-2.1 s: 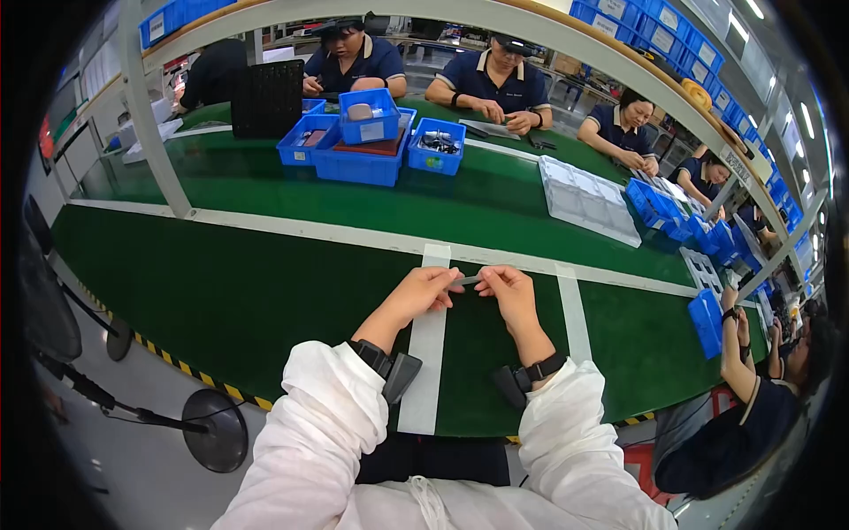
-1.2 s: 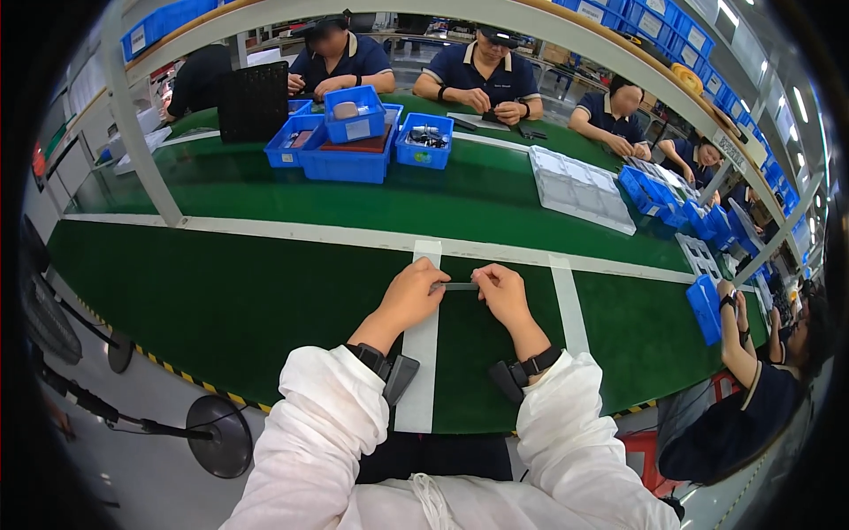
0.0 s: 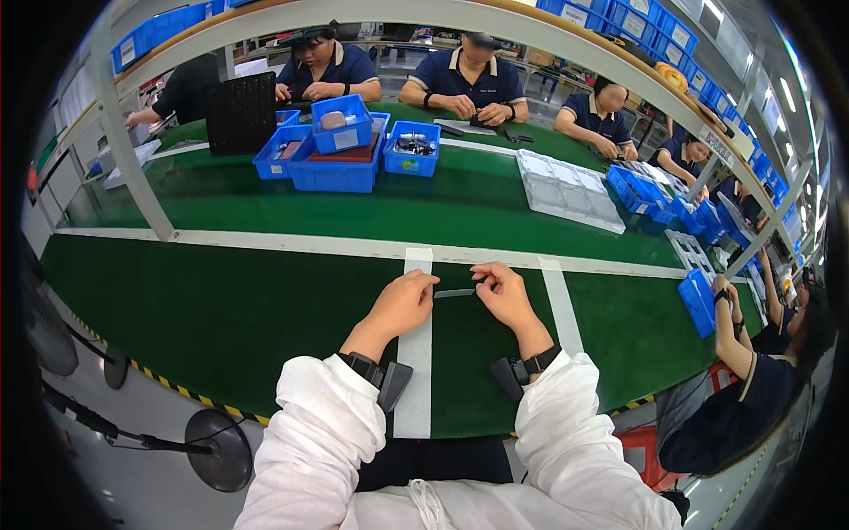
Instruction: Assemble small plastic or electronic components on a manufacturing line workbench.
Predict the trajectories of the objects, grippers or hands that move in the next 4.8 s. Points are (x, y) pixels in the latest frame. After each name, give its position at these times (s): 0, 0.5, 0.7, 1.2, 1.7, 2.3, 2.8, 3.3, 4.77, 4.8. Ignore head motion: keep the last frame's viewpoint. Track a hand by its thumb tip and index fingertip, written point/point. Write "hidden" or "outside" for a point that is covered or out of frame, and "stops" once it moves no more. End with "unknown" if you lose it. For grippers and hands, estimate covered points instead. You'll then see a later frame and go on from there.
left hand: (425, 295)/(436, 281) (426, 300)/(431, 286) (439, 319)/(437, 302) (440, 317)/(439, 302) (436, 300)/(439, 285) (429, 306)/(442, 281) (432, 305)/(442, 280) (433, 306)/(445, 285) (434, 302)/(441, 278) (434, 302)/(441, 279)
right hand: (480, 288)/(475, 270) (470, 309)/(467, 293) (469, 310)/(467, 296) (470, 311)/(466, 298) (475, 288)/(472, 282) stops

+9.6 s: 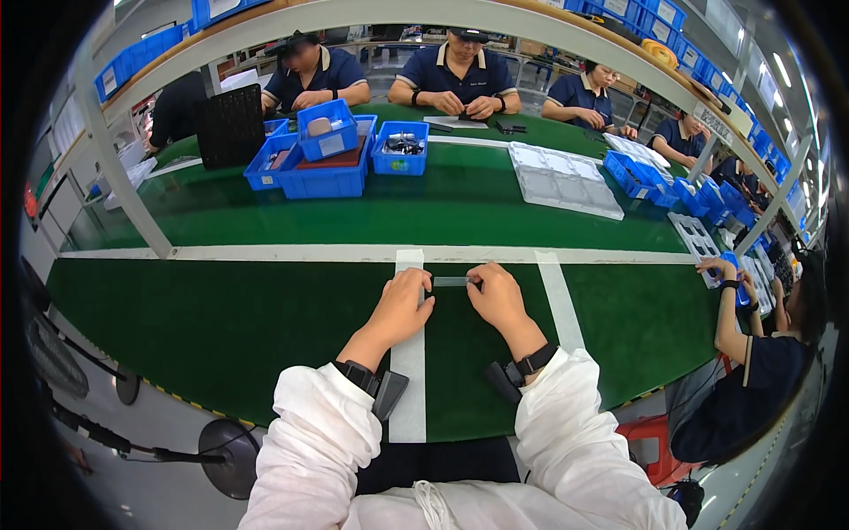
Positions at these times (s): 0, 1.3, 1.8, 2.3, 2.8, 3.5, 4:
left hand: (429, 302)/(429, 284) (432, 303)/(432, 282) (430, 304)/(431, 282) (392, 267)/(391, 259) (378, 262)/(377, 260) (392, 273)/(388, 267) (432, 302)/(433, 286)
right hand: (472, 284)/(472, 277) (473, 284)/(473, 276) (477, 285)/(475, 276) (505, 268)/(497, 266) (513, 264)/(505, 262) (502, 270)/(503, 269) (468, 302)/(471, 288)

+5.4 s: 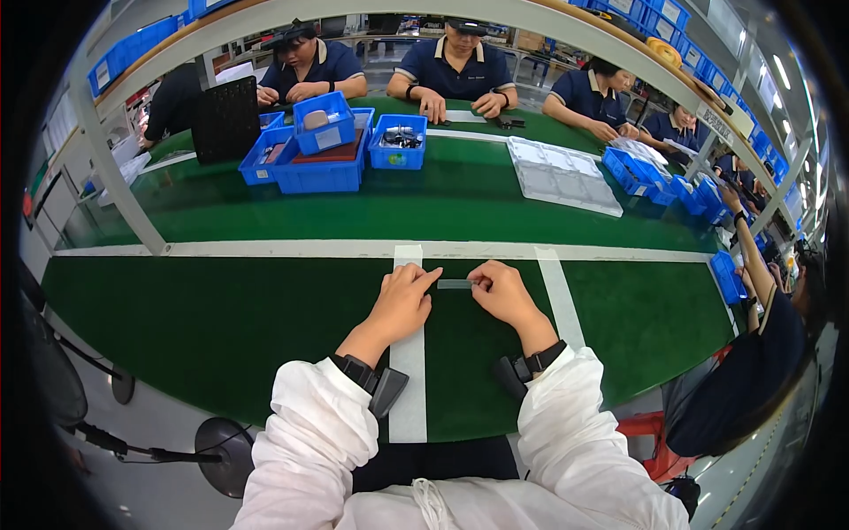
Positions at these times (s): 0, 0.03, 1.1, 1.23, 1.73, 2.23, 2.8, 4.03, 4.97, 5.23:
left hand: (423, 298)/(441, 273) (424, 298)/(440, 273) (424, 301)/(433, 285) (423, 300)/(434, 285) (423, 300)/(433, 280) (423, 301)/(433, 280) (423, 301)/(433, 283) (420, 300)/(428, 291) (396, 280)/(407, 278) (396, 282)/(407, 279)

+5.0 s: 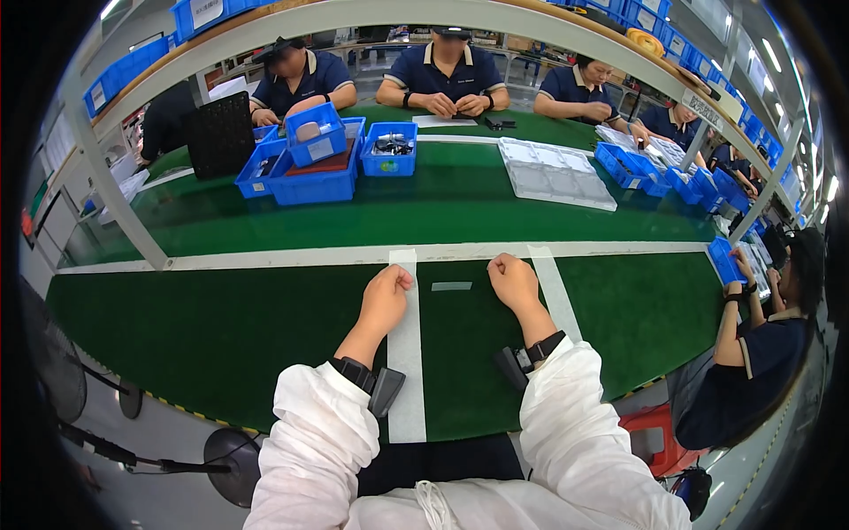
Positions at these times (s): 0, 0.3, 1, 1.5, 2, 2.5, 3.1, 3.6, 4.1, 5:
left hand: (393, 284)/(404, 282) (394, 286)/(403, 282) (400, 285)/(409, 283) (397, 286)/(406, 283) (390, 291)/(401, 286) (393, 290)/(403, 286) (407, 292)/(417, 286) stops
right hand: (493, 264)/(494, 268) (489, 266)/(490, 270) (488, 266)/(489, 269) (485, 269)/(485, 271) stops

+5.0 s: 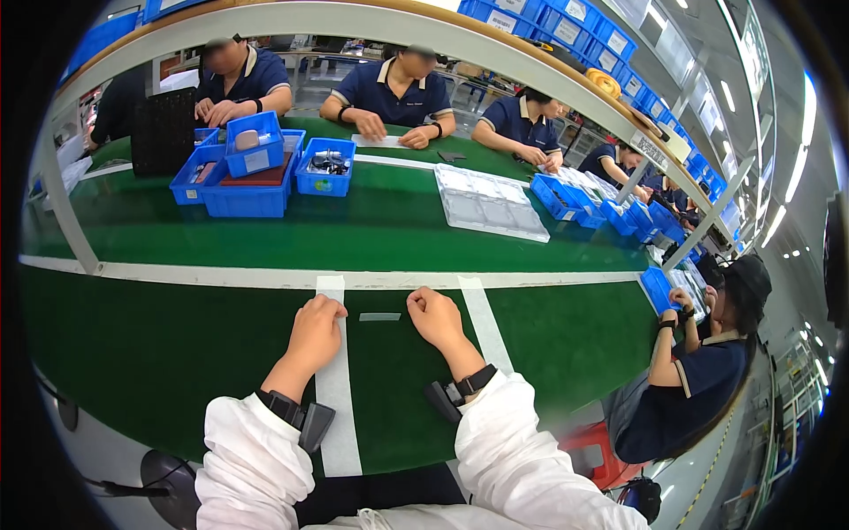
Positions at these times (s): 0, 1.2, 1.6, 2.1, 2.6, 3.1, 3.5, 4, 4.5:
left hand: (330, 320)/(341, 316) (357, 340)/(367, 308) (359, 343)/(369, 310) (362, 341)/(363, 321) (370, 340)/(367, 331) (371, 332)/(368, 328) (361, 325)/(367, 309) (360, 326)/(362, 314) (359, 323)/(360, 318)
right hand: (412, 302)/(412, 302) (402, 302)/(404, 303) (400, 311)/(412, 317) (399, 338)/(399, 320) (394, 332)/(392, 318) (396, 332)/(394, 323) (401, 321)/(395, 314) stops

